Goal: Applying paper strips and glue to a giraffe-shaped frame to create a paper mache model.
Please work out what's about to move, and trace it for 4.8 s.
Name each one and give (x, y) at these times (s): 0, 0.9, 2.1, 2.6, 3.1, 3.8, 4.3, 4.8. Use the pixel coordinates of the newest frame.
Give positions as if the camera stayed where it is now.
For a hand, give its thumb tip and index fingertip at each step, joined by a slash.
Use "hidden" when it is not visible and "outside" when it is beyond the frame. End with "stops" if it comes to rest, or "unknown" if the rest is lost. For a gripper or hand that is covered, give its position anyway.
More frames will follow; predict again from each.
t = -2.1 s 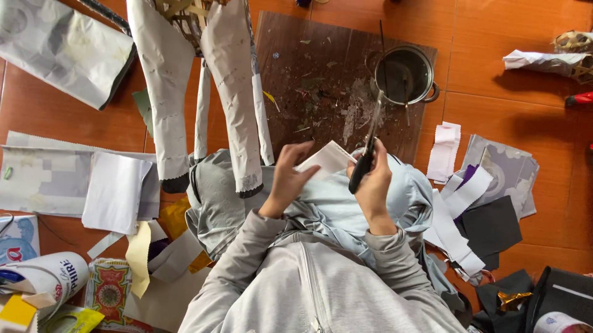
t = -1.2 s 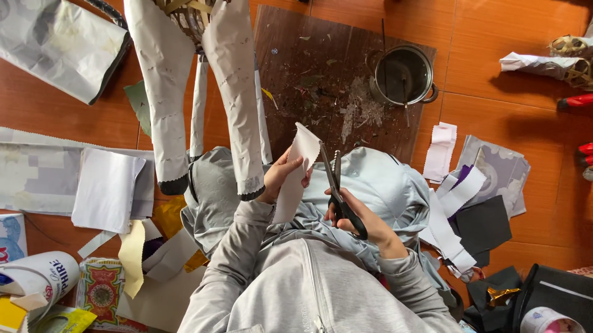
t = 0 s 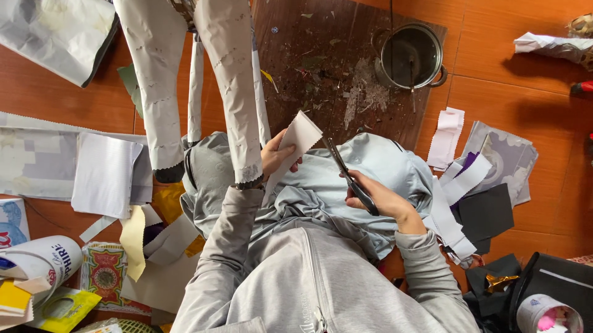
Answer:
black-handled pinking scissors: (352, 182) (351, 179) (333, 177) (382, 96) (399, 111) stops
thin glue brush: (412, 86) (412, 86) (412, 86) (412, 86) (412, 86) (434, 75) (405, 80) (331, 99)
stack of white paper strips: (293, 151) (292, 151) (310, 157) (279, 148) (308, 145) (329, 113) (338, 93) (338, 93)
left hand: (294, 147)/(297, 129) (294, 148)/(297, 133) (304, 163)/(314, 157) (285, 144)/(297, 148) (313, 138)/(322, 144) (307, 132)/(304, 132) (303, 131)/(299, 129) (312, 134)/(297, 130)
right hand: (344, 206)/(341, 174) (342, 202)/(341, 170) (350, 181)/(321, 174) (377, 112)/(391, 82) (321, 112)/(308, 109) (434, 102)/(434, 88) (410, 117)/(405, 107) (348, 123)/(341, 109)

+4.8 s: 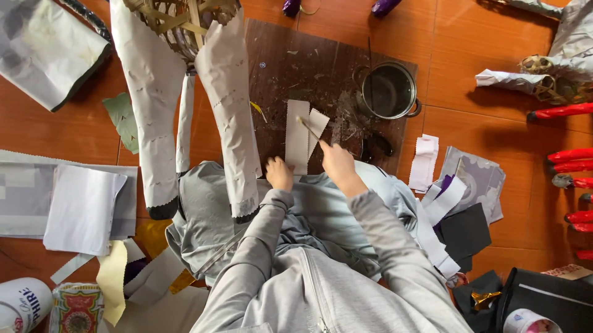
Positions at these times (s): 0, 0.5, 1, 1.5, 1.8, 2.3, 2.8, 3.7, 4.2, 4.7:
thin glue brush: (311, 131) (313, 153) (310, 173) (310, 189) (332, 171) (313, 140) (372, 112) (387, 116) (395, 118) (395, 118)
white zigzag-edged paper strip: (296, 137) (301, 138) (297, 133) (303, 133) (302, 133) (299, 140) (287, 177) (344, 178) (465, 264) (498, 299)
left hand: (295, 164)/(280, 161) (289, 164)/(286, 162) (294, 157)/(298, 160) (293, 153)/(300, 155) (291, 166)/(299, 167) (291, 176)/(302, 176) (292, 187)/(302, 185) (276, 177)/(286, 181) unknown
right hand: (328, 154)/(321, 141) (330, 182)/(326, 166) (325, 195)/(321, 184) (327, 210)/(324, 202) (349, 195)/(346, 186) (328, 171)/(322, 152) (379, 117)/(374, 116) (305, 191)/(306, 189) (326, 190)/(334, 189) (326, 196)/(332, 195)

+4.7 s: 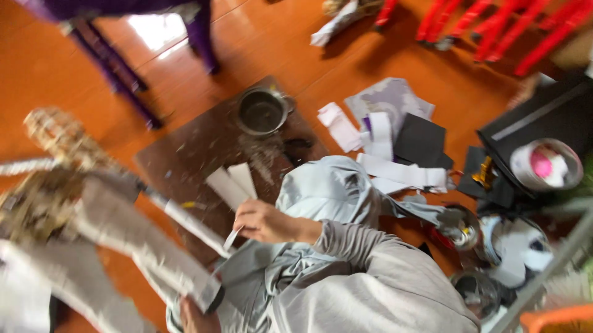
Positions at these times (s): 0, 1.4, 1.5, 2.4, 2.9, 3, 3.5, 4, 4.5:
white zigzag-edged paper strip: (232, 238) (80, 245) (83, 241) (80, 243) (63, 256) stops
bamboo giraffe frame with white papered legs: hidden (90, 224) (90, 224) (89, 232) (90, 233) (90, 233) (63, 250) stops
purple paper mache animal: (130, 9) (130, 9) (130, 9) (130, 9) (130, 9) (130, 9) (130, 9) (130, 9) outside
right hand: (240, 235)/(239, 231) (135, 181)/(131, 184) (135, 183)/(132, 184) (140, 196)/(135, 177) (183, 225)/(176, 215) (197, 250)/(188, 228) (187, 269)/(171, 239) (150, 118)/(149, 114) (96, 64)/(100, 27)

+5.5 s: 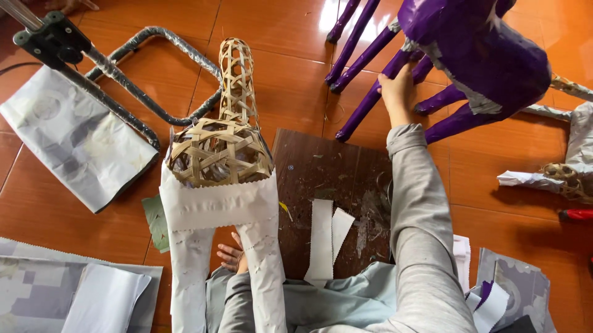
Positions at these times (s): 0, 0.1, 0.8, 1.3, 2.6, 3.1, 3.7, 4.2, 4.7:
thin glue brush: (409, 221) (409, 221) (409, 221) (409, 221) (409, 221) (409, 221) (409, 221) (419, 227) (430, 233)
bamboo giraffe frame with white papered legs: (221, 199) (221, 199) (221, 199) (221, 199) (153, 209) (242, 254) (256, 264) stops
purple paper mache animal: (477, 56) (476, 50) (465, 43) (462, 66) stops
left hand: (257, 234)/(229, 229) (255, 233)/(229, 228) (258, 243)/(236, 230) (253, 234)/(230, 227) (87, 326)/(97, 302) outside/(208, 309) (215, 327)/(230, 306) (331, 283)/(313, 273) (322, 275)/(314, 272)
right hand: (381, 74)/(401, 60) (381, 73)/(399, 57) (373, 65)/(391, 52) (357, 104)/(395, 85) outside/(290, 293) outside/(289, 298) outside/(293, 285) (395, 276)/(403, 274) (440, 265)/(438, 254)

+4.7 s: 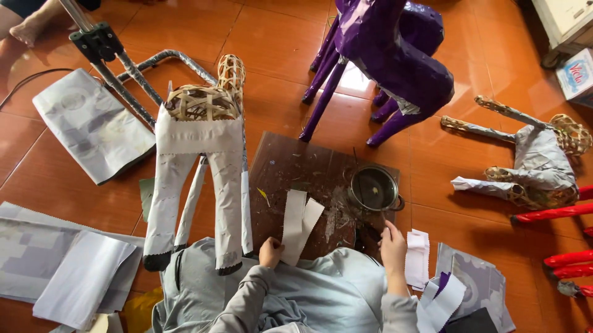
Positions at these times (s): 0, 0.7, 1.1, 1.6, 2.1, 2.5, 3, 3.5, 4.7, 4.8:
thin glue brush: (380, 205) (308, 218) (287, 212) (293, 247) (304, 250) (300, 266) (308, 271) (293, 214) hidden hidden
stack of white paper strips: (298, 225) (303, 206) stops
white zigzag-edged paper strip: hidden (287, 227) (284, 227) (286, 222) (286, 221) (288, 225) (288, 226) (290, 226) (297, 223) (299, 223)
left hand: (285, 243)/(279, 241) (281, 244)/(276, 245) (274, 244)/(269, 242) (282, 244)/(279, 244) (280, 237)/(283, 239) (281, 235)/(290, 236) (279, 239)/(288, 238) (281, 245)/(288, 246) (284, 217)/(295, 217) (283, 218)/(291, 217)
right hand: (384, 226)/(384, 220) (323, 246)/(320, 243) (309, 234)/(305, 223) (314, 272)/(311, 260) (325, 279)/(322, 269) (318, 291)/(316, 283) (324, 294)/(321, 283) (306, 240)/(301, 227) (302, 235)/(297, 227) (301, 235)/(298, 228)

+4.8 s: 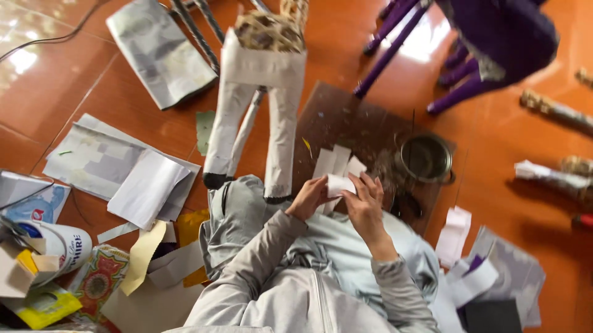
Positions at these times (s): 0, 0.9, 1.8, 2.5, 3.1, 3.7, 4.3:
thin glue brush: hidden hidden (422, 138) (431, 150) (437, 157) (414, 149) (342, 150)
white zigzag-edged paper strip: (340, 185) (309, 72) (283, 63) (277, 62) (252, 44) (252, 44) hidden
white zigzag-edged paper strip: (323, 164) (323, 164) (323, 164) (323, 164) (323, 164) (336, 160) (332, 164)
bamboo giraffe frame with white papered legs: (264, 63) (264, 63) (275, 60) (275, 60) (285, 58) stops
left hand: (326, 177)/(334, 178) (229, 88)/(219, 78) (239, 51)/(247, 38) (233, 59)/(247, 57) (295, 192)/(297, 193) (325, 188)/(321, 189) (319, 179)/(327, 185)
right hand: (344, 197)/(342, 190) (366, 66)/(361, 73) (316, 57)/(317, 48) (318, 69)/(317, 52) (423, 177)/(430, 166) (401, 180)/(400, 173) (356, 179)/(352, 169)

